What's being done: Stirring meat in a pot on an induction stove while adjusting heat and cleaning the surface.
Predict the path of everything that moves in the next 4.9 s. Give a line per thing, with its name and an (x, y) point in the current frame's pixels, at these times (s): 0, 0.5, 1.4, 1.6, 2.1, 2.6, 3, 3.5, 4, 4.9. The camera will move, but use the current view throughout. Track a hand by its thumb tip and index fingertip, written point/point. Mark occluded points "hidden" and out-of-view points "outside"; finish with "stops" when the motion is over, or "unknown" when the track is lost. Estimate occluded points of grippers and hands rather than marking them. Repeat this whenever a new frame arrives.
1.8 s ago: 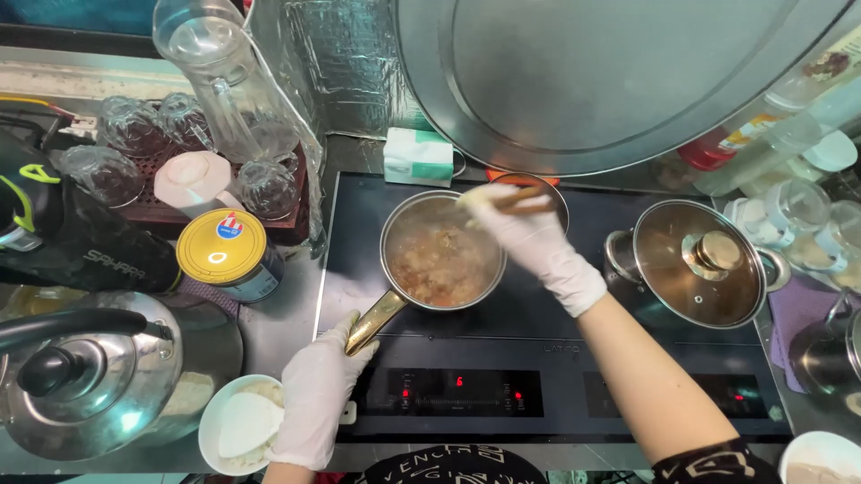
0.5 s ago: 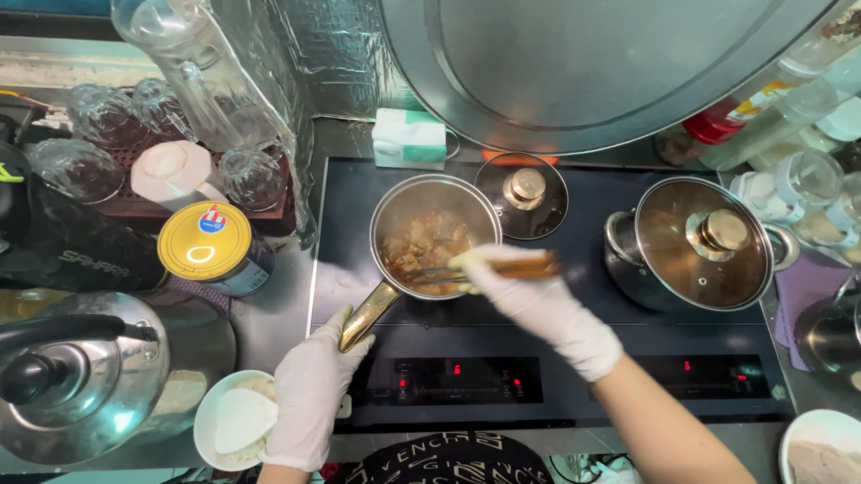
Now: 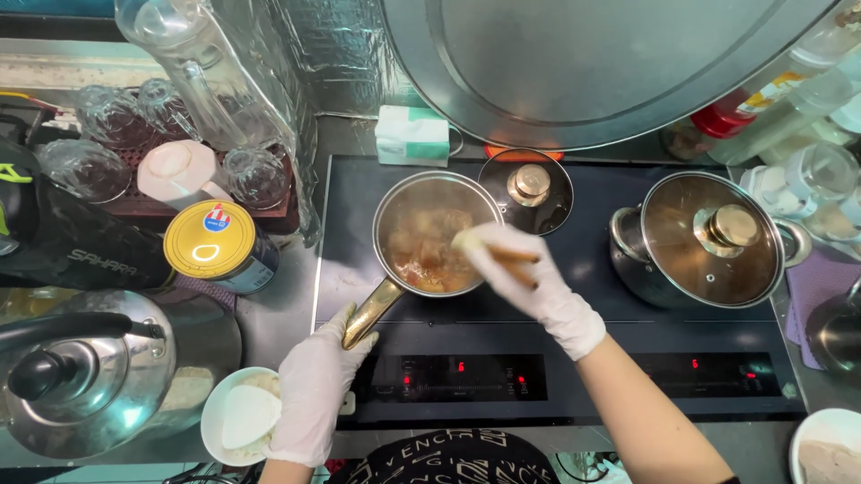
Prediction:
pair of wooden-handled cooking chopsticks: (487, 254) (399, 235) (453, 179) (428, 157) (502, 140) (529, 225) (526, 242) (485, 272) (513, 270) (519, 218)
right hand: (471, 244)/(462, 239) (380, 227)/(405, 244) (428, 187)/(451, 191) (406, 166)/(438, 170) (482, 142)/(506, 163) (511, 234)/(531, 232) (499, 231)/(489, 224) (470, 258)/(467, 263) (494, 253)/(477, 258) (497, 217)/(490, 229)

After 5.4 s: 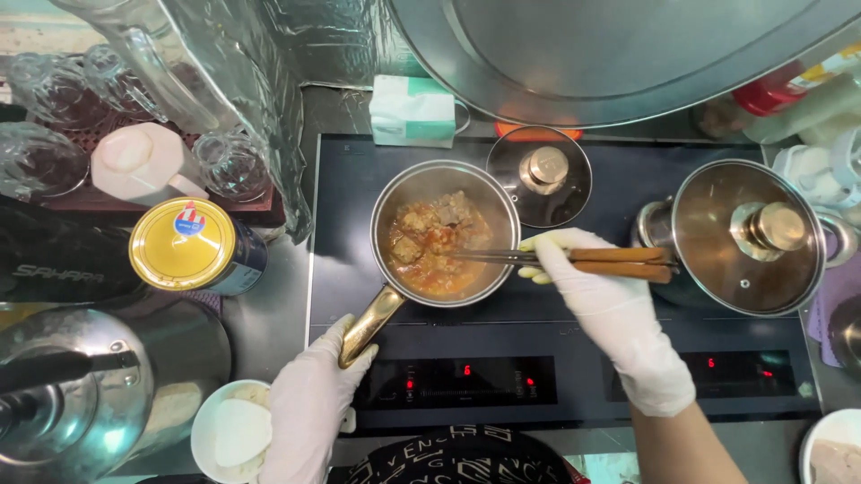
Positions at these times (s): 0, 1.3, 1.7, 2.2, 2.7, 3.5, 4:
pair of wooden-handled cooking chopsticks: (561, 259) (570, 265) (550, 266) (532, 280) (498, 300) (541, 266) (539, 236)
right hand: (539, 243)/(523, 244) (547, 262)/(545, 261) (539, 266)/(531, 267) (506, 274)/(509, 277) (472, 295)/(497, 304) (516, 262)/(516, 276) (526, 225)/(521, 235)

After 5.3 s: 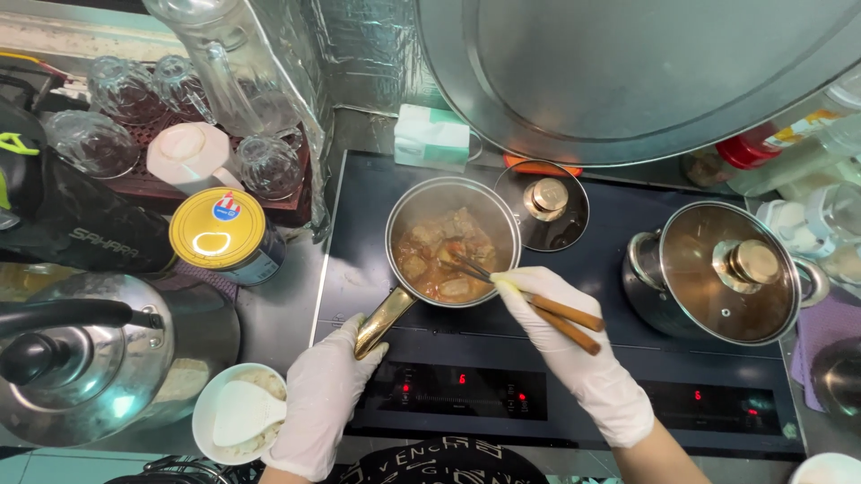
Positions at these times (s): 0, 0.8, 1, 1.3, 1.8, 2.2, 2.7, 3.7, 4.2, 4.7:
pair of wooden-handled cooking chopsticks: (522, 294) (548, 275) (546, 285) (554, 281) (549, 284) (554, 263) (543, 281) (515, 237) (506, 282) (502, 271)
right hand: (501, 291)/(494, 283) (523, 258)/(513, 257) (516, 277)/(509, 271) (530, 267)/(516, 266) (520, 272)/(509, 265) (523, 250)/(519, 247) (523, 275)/(514, 263) (537, 228)/(540, 224) (485, 276)/(475, 267) (484, 273)/(475, 256)

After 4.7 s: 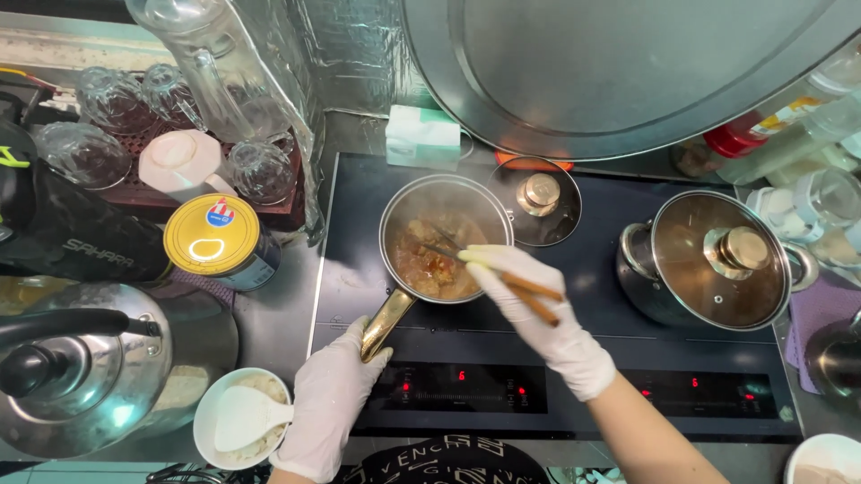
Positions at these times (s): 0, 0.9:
pair of wooden-handled cooking chopsticks: (492, 270) (542, 256)
right hand: (474, 273)/(465, 257) (516, 244)/(509, 244)

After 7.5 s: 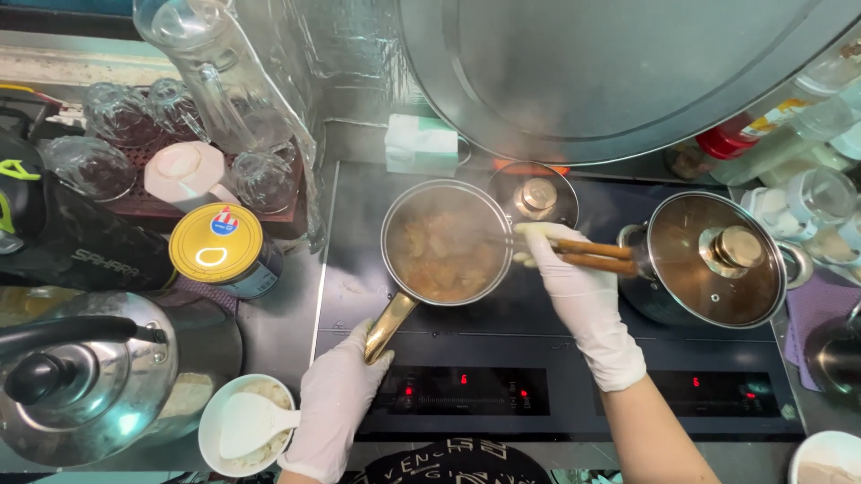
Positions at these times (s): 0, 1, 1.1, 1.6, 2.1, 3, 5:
pair of wooden-handled cooking chopsticks: (554, 249) (560, 256) (561, 259) (556, 275) (546, 271) (536, 287) (545, 259)
right hand: (518, 236)/(515, 237) (543, 236)/(527, 238) (544, 241)/(529, 239) (532, 256)/(519, 252) (524, 259)/(517, 255) (507, 271)/(497, 268) (504, 261)/(502, 267)

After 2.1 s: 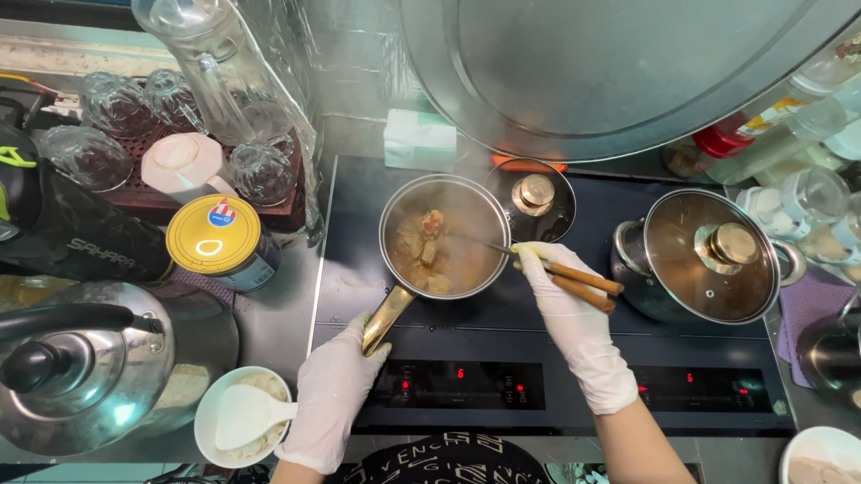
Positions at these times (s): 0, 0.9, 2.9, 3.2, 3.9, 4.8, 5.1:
pair of wooden-handled cooking chopsticks: (546, 268) (536, 283) (545, 255) (522, 254) (520, 235) (530, 251) (531, 263)
right hand: (524, 255)/(517, 251) (507, 267)/(497, 264) (505, 257)/(503, 263) (493, 244)/(492, 241) (506, 220)/(494, 234) (505, 238)/(498, 244) (497, 247)/(487, 255)

